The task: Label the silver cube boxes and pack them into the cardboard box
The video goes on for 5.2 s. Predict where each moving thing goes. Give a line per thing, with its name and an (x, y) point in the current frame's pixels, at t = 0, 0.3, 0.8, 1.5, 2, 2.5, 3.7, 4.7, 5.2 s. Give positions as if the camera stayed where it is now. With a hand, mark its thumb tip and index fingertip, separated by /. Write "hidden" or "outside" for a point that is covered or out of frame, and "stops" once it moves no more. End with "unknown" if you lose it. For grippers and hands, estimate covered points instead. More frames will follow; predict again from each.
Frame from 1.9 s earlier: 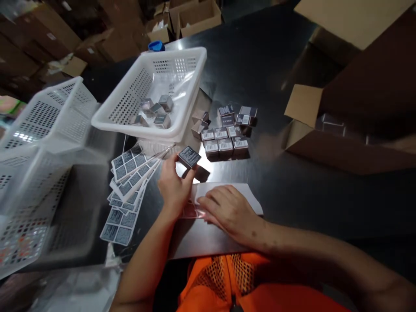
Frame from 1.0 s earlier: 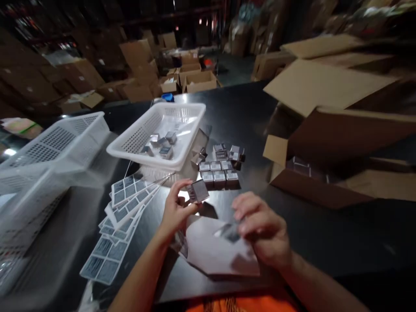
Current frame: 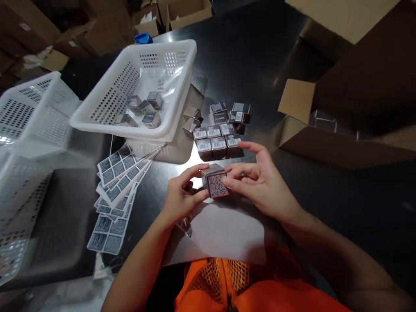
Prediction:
silver cube box: (214, 180) (215, 180) (215, 181) (337, 136) (326, 104) (334, 106) hidden hidden hidden
silver cube box: (204, 147) (204, 147) (204, 147) (204, 147) (204, 147) (204, 147) (204, 147) (199, 141) (201, 169)
white label backing sheet: (221, 232) (221, 232) (221, 232) (221, 232) (221, 232) (221, 232) (212, 187) (220, 208) (226, 224)
dark square label: hidden hidden hidden hidden hidden hidden (189, 186) (204, 181) (218, 176)
left hand: (212, 190)/(208, 167) (212, 191)/(208, 166) (214, 191)/(208, 168) (215, 196)/(198, 160) (217, 190)/(202, 162) (193, 170)/(184, 155) (168, 161)/(176, 174) unknown
right hand: (224, 179)/(237, 146) (222, 178)/(238, 147) (221, 179)/(238, 150) (333, 158)/(345, 113) (327, 115)/(323, 95) (342, 101)/(319, 104) (193, 188)/(188, 175) (209, 160)/(197, 143) (213, 195)/(219, 178)

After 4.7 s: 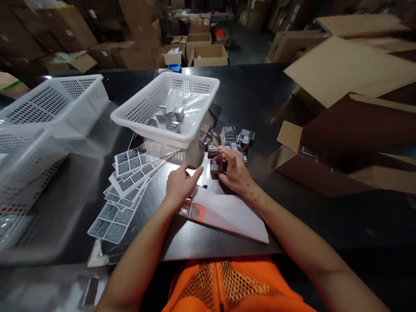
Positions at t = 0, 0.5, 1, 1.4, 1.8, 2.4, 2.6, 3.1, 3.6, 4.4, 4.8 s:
silver cube box: (213, 152) (212, 175) (219, 182) (220, 181) (220, 181) (220, 182) (200, 167) (194, 162) (197, 162) (217, 186) (217, 185)
white label backing sheet: (230, 205) (236, 217) (236, 217) (236, 217) (236, 217) (236, 217) (224, 197) (225, 196) (227, 235) stops
dark square label: (223, 179) (240, 173) (224, 181) (224, 180) (223, 180) (223, 183) (202, 166) (194, 159) hidden hidden hidden
dark square label: hidden hidden hidden hidden hidden hidden hidden hidden (225, 228) (224, 184) (224, 183)
right hand: (220, 169)/(215, 152) (232, 188)/(243, 172) (230, 177)/(236, 157) (228, 177)/(238, 159) (228, 178)/(239, 160) (227, 175)/(242, 158) (221, 184)/(231, 170) (209, 194)/(204, 195) (235, 218)/(233, 220) (230, 179)/(240, 161) (229, 178)/(240, 161)

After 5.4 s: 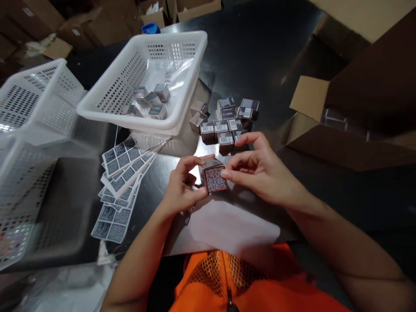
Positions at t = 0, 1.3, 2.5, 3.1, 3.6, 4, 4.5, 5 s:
silver cube box: (213, 175) (252, 173) hidden hidden hidden hidden hidden hidden
silver cube box: (240, 138) (240, 138) (240, 138) (240, 138) (244, 139) (246, 141) (213, 170) (223, 179)
white label backing sheet: (231, 224) (231, 224) (224, 182) (238, 177) (230, 188) (230, 211) (235, 234) (235, 234)
dark square label: hidden hidden hidden (201, 177) (210, 140) (213, 153) (216, 168) (230, 181)
dark square label: hidden hidden hidden (201, 190) (199, 201) hidden hidden hidden
right hand: (222, 173)/(237, 148) (249, 194)/(240, 146) (200, 183)/(190, 166) (206, 169)/(202, 170) (230, 169)/(217, 150) (250, 148)/(248, 112) (225, 193)/(224, 175) (233, 180)/(240, 151)

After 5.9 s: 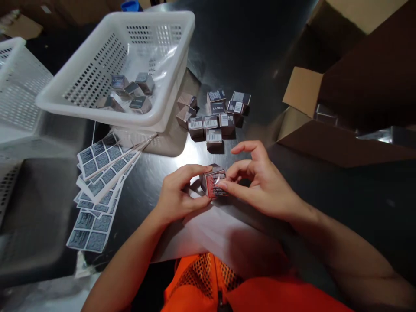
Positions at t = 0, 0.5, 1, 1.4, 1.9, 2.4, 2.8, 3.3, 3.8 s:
silver cube box: (214, 181) (183, 156) (186, 154) (188, 154) (203, 174) (209, 180) stops
white label backing sheet: (224, 238) (224, 238) (231, 182) (231, 183) (230, 223) stops
dark square label: (216, 184) (183, 155) (185, 152) (187, 152) hidden hidden hidden hidden hidden
dark square label: hidden hidden (185, 200) (200, 190) (229, 172) (216, 184) (215, 183) stops
left hand: (209, 192)/(211, 170) (194, 165)/(174, 151) (195, 161)/(178, 153) (195, 161)/(179, 150) (200, 188)/(196, 163) (206, 191)/(202, 168) (207, 190)/(203, 168) stops
right hand: (219, 184)/(229, 156) (210, 198)/(223, 180) (190, 195)/(186, 192) (184, 210)/(182, 215) (233, 166)/(240, 148) (219, 179)/(234, 154) stops

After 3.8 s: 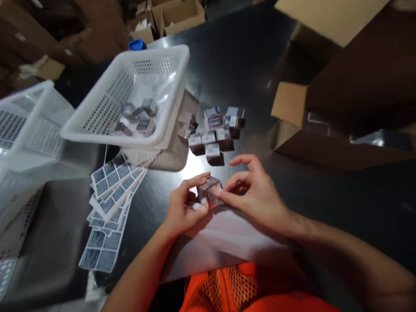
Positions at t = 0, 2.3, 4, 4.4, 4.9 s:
sheet of dark labels: hidden hidden (105, 192) outside (153, 247)
right hand: (216, 192)/(228, 168) (228, 308)/(175, 209) (108, 180)/(110, 171) (40, 197)/(46, 189) (167, 300)/(158, 290)

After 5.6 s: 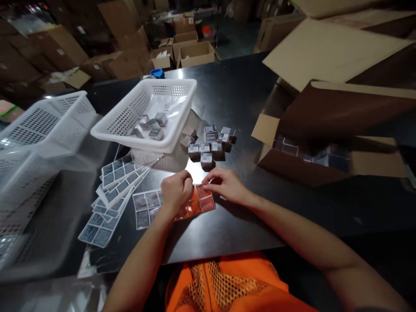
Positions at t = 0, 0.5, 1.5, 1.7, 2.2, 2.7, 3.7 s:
silver cube box: (207, 160) (207, 160) (194, 177) (202, 179) (207, 181) (207, 181) (192, 171)
sheet of dark labels: (174, 204) (171, 207) (176, 214) (176, 214) (176, 214) (176, 214) (178, 210)
dark square label: (203, 191) (200, 192) (196, 179) (219, 172) (208, 182) (208, 182) (192, 170)
left hand: (185, 178)/(190, 182) (185, 177)/(189, 172) (201, 187)/(196, 168) (200, 187)/(195, 171) (201, 188)/(198, 174) (203, 189)/(199, 175) (193, 180)/(181, 167)
right hand: (203, 186)/(202, 183) (199, 189)/(195, 179) (204, 190)/(198, 186) (220, 187)/(223, 176) (210, 180)/(221, 156) (209, 179)/(221, 158) (201, 200)/(206, 180)

